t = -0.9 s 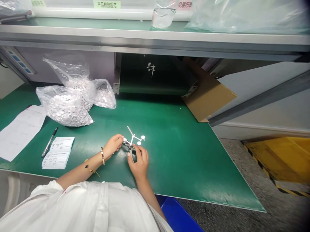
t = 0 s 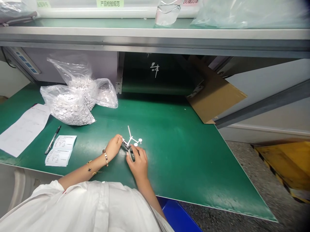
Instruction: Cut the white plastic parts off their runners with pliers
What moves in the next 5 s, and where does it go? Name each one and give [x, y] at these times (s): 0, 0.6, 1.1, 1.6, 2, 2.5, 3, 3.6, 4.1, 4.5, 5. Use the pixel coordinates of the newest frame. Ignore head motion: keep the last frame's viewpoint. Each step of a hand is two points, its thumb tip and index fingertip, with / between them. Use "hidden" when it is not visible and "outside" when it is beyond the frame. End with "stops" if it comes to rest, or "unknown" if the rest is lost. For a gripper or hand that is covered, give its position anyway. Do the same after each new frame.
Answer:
small cutting pliers: [130, 151] [134, 150] [136, 164] [142, 162] [144, 158] [135, 152] [136, 151] [133, 152] [137, 155] [144, 158] [141, 157]
white plastic runner with parts: [132, 139] [145, 142] [145, 142] [152, 140] [143, 136] [130, 135] [130, 137] [128, 140] [141, 143] [141, 143] [144, 138]
left hand: [121, 137]/[121, 142] [121, 139]/[120, 144] [143, 134]/[142, 140] [150, 138]/[150, 140] [138, 133]/[138, 135] [129, 137]/[128, 139] [130, 141]/[128, 143] [128, 141]/[126, 144] [120, 141]/[119, 143] [129, 131]/[127, 137] [141, 132]/[138, 132]
right hand: [129, 153]/[130, 145] [134, 155]/[135, 149] [136, 167]/[139, 158] [140, 165]/[143, 156] [141, 162]/[145, 153] [135, 156]/[137, 149] [135, 155]/[135, 148] [133, 156]/[132, 150] [136, 159]/[136, 152] [140, 162]/[143, 154] [139, 161]/[141, 153]

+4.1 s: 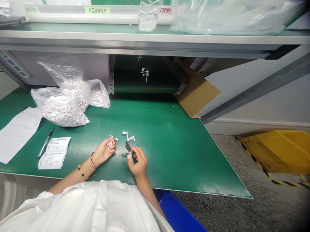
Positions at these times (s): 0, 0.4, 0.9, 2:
small cutting pliers: [130, 151] [137, 153] [134, 152] [133, 149]
white plastic runner with parts: [129, 137] [129, 137] [136, 134] [133, 147]
left hand: [114, 139]/[113, 141] [122, 128]/[120, 135] [134, 129]/[131, 130] [129, 135]/[129, 138]

